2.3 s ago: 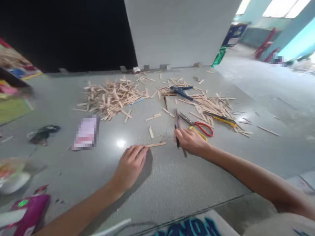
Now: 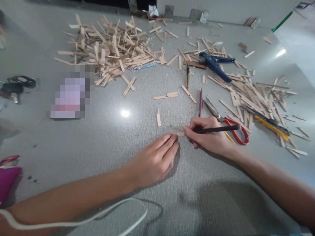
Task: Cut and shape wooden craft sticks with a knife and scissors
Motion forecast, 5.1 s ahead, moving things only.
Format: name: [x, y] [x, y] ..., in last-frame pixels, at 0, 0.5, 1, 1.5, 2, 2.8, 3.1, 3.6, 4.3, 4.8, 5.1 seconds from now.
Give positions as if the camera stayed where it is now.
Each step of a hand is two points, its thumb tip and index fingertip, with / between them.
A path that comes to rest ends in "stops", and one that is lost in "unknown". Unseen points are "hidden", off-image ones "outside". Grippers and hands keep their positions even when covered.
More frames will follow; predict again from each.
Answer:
wooden craft stick: [178, 134] [179, 135] [179, 134] [183, 143] [181, 141] [164, 139] [158, 139] [166, 135] [179, 140] stops
black pen: [213, 130] [213, 130] [213, 129] [216, 129] [212, 136] [216, 132] [216, 132] [216, 133] [216, 142] [212, 140] [214, 139]
left hand: [173, 155]/[179, 145] [172, 155]/[179, 145] [172, 155]/[179, 145] [180, 161]/[186, 147] [176, 161]/[184, 151] [168, 142]/[172, 138] [150, 139]/[157, 138] [153, 131]/[162, 135] [178, 159]/[181, 148] [176, 159]/[179, 148] [177, 166]/[180, 158]
right hand: [177, 130]/[194, 139] [177, 129]/[193, 140] [178, 130]/[194, 141] [180, 130]/[191, 133] [178, 136]/[193, 145] [181, 131]/[194, 138] [180, 132]/[193, 138] [180, 132]/[193, 139] [178, 137]/[191, 144] [178, 136]/[194, 147] [179, 137]/[194, 147]

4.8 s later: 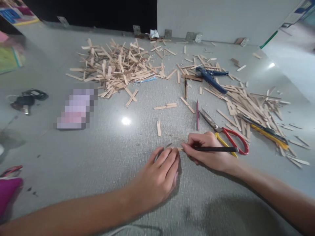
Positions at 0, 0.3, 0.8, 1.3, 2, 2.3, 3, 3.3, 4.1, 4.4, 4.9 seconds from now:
wooden craft stick: [179, 149] [179, 149] [179, 149] [179, 150] [179, 149] [179, 149] [180, 149] [180, 149] [167, 143] [171, 149] [180, 153]
black pen: [211, 149] [213, 148] [211, 149] [212, 148] [211, 147] [211, 148] [218, 137] [217, 138] [217, 139] stops
left hand: [177, 169]/[180, 157] [177, 176]/[180, 168] [178, 175]/[179, 165] [177, 176]/[179, 164] [176, 175]/[179, 164] [177, 175]/[179, 164] [182, 181]/[185, 162] [190, 195]/[193, 159] [163, 159]/[171, 148] [169, 167]/[178, 163] [175, 166]/[182, 162]
right hand: [178, 145]/[194, 156] [179, 146]/[194, 156] [177, 145]/[193, 155] [179, 145]/[194, 154] [178, 146]/[194, 155] [177, 146]/[194, 156] [183, 135]/[197, 145] [182, 137]/[196, 146] [182, 138]/[196, 145] stops

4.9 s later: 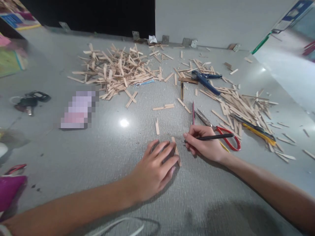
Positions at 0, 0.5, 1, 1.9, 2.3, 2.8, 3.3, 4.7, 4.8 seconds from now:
black pen: [209, 138] [211, 139] [207, 147] [209, 142] stops
left hand: [172, 163]/[179, 159] [171, 166]/[182, 159] [171, 167]/[184, 158] [172, 171]/[182, 159] [173, 171]/[184, 163] [173, 170]/[184, 160] stops
right hand: [178, 137]/[191, 144] [179, 138]/[192, 146] [180, 144]/[192, 154] [177, 142]/[192, 149] [179, 143]/[192, 152] [178, 144]/[191, 153] [178, 143]/[191, 152] [180, 144]/[192, 155] [179, 145]/[192, 155]

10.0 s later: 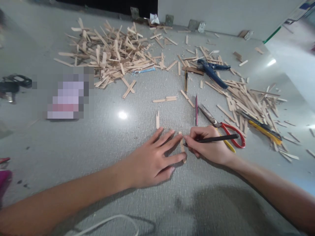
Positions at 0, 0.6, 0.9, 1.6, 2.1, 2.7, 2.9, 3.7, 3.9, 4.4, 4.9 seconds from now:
wooden craft stick: [183, 147] [182, 147] [182, 147] [181, 145] [181, 144] [187, 142] stops
black pen: [212, 140] [211, 139] [212, 140] [214, 150] [184, 110] [201, 104] stops
left hand: [173, 168]/[184, 157] [172, 167]/[184, 157] [172, 167]/[183, 157] [169, 163]/[183, 155] [166, 156]/[179, 153] [167, 156]/[180, 151] [165, 148]/[175, 137] [167, 149]/[179, 137] [168, 157]/[182, 142] [171, 160]/[182, 143] [170, 160]/[181, 147]
right hand: [179, 137]/[195, 148] [178, 136]/[193, 148] [178, 136]/[194, 148] [183, 138]/[184, 139] [197, 121]/[197, 99] [253, 110]/[240, 111] [256, 117]/[246, 115] [254, 118]/[245, 113] [249, 117]/[239, 114] [213, 104]/[200, 101] [181, 78]/[183, 80]

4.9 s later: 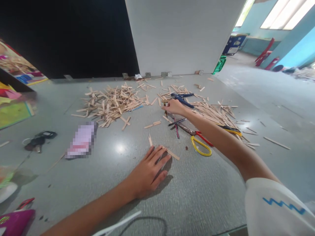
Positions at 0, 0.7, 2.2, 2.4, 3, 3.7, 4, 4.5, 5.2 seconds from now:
slim yellow and black craft knife: [165, 109] [182, 120] [175, 141] [175, 141] [175, 141] [158, 140] stops
large yellow utility knife: [229, 130] [229, 130] [241, 120] [213, 139] [205, 144] [198, 148] [200, 150] stops
left hand: [164, 171]/[171, 158] [171, 180]/[175, 159] [168, 175]/[172, 159] stops
right hand: [162, 108]/[164, 109] [175, 125]/[179, 124] [240, 114]/[238, 115] [212, 135]/[208, 134] unknown

